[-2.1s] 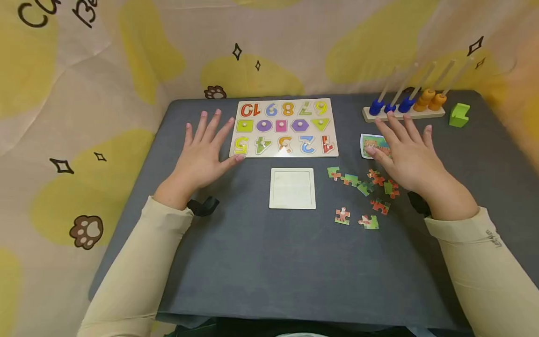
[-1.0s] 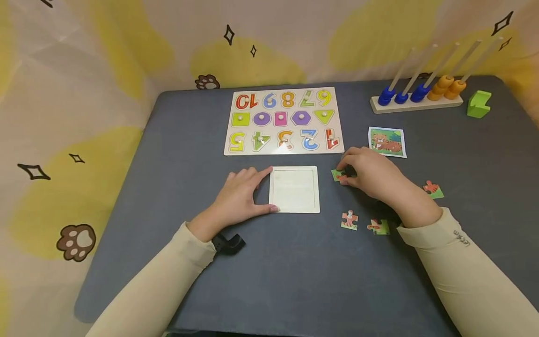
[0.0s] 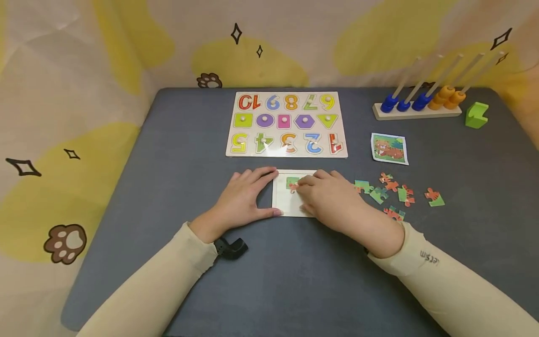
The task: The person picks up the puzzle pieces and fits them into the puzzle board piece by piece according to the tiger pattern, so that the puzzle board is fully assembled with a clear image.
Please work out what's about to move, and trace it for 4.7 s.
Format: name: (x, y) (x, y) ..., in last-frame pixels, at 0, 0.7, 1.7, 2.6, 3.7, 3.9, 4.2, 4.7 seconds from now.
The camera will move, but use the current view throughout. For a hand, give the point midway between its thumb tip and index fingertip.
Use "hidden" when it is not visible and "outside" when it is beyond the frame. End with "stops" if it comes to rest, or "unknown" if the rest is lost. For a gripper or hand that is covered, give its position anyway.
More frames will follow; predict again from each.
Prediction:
green edge jigsaw piece with tiger forehead: (363, 186) (361, 186) (296, 179) stops
orange jigsaw piece with tiger face: (388, 182) (388, 182) (388, 182) (388, 182) (388, 181) (390, 182) (391, 181) (329, 179)
right hand: (296, 197) (364, 189) (301, 181) (293, 186) (389, 182) (391, 185) (390, 183) (331, 177)

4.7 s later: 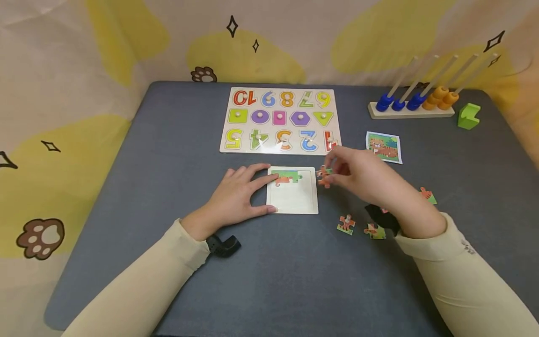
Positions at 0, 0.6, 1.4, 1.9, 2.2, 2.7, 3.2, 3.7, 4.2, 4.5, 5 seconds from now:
orange jigsaw piece with tiger face: (324, 177) (292, 189) stops
edge jigsaw piece with tiger cheek: (346, 225) (346, 225) (346, 225) (346, 225) (346, 224) (346, 223) (325, 206) (291, 188) (278, 187) stops
right hand: (326, 175) (293, 189) (292, 196) (292, 194) (295, 192) (345, 224) (323, 210) (293, 190) (277, 188) (279, 194) (279, 197)

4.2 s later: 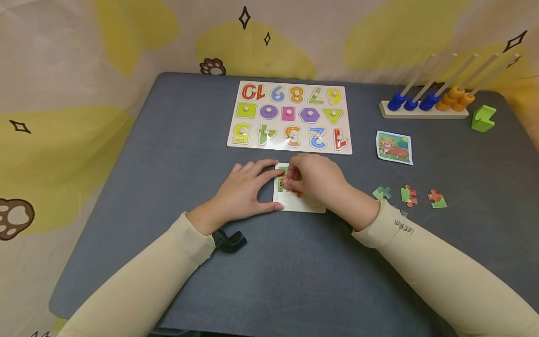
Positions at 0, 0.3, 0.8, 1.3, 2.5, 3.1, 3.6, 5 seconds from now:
green corner jigsaw piece with blue foliage: (382, 193) (382, 193) (382, 193) (382, 193) (296, 196) (286, 198) stops
right hand: (285, 185) (286, 192) (287, 194) (358, 186) (293, 193) (282, 194) (284, 206) (281, 202)

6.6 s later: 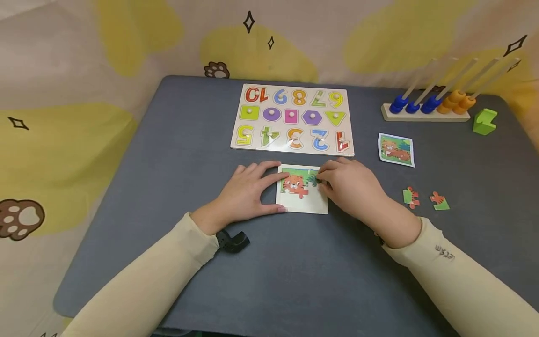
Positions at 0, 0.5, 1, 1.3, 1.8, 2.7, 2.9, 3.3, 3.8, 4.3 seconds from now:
green corner jigsaw piece with tiger paw: hidden hidden hidden (382, 230) (320, 187) (288, 199) stops

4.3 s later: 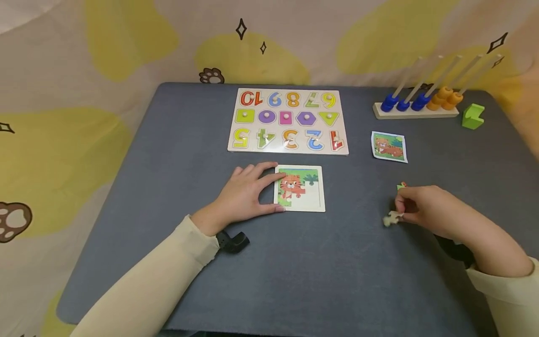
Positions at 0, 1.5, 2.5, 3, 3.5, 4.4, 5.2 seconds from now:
orange and teal jigsaw piece with tiger back: (392, 218) (309, 187) (312, 185) (309, 186) (308, 187) (307, 185) (311, 188)
right hand: (394, 218) (302, 188) (301, 187) (310, 193) (313, 195) (313, 196) (398, 189)

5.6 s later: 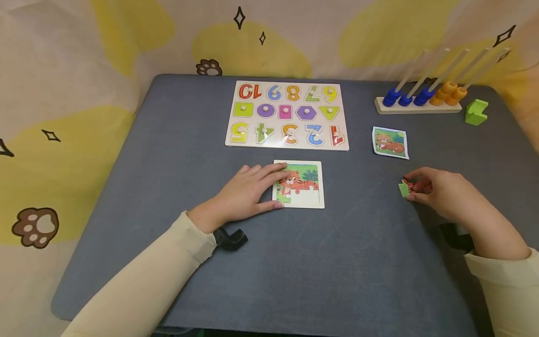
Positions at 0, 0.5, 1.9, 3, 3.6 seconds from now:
edge jigsaw piece with tiger stripes and grass: (407, 187) (347, 188) (297, 197) stops
orange and green corner jigsaw piece: (434, 192) (434, 192) (434, 192) (330, 191) (312, 195)
right hand: (405, 188) (348, 192) (352, 181) (330, 192) (310, 191)

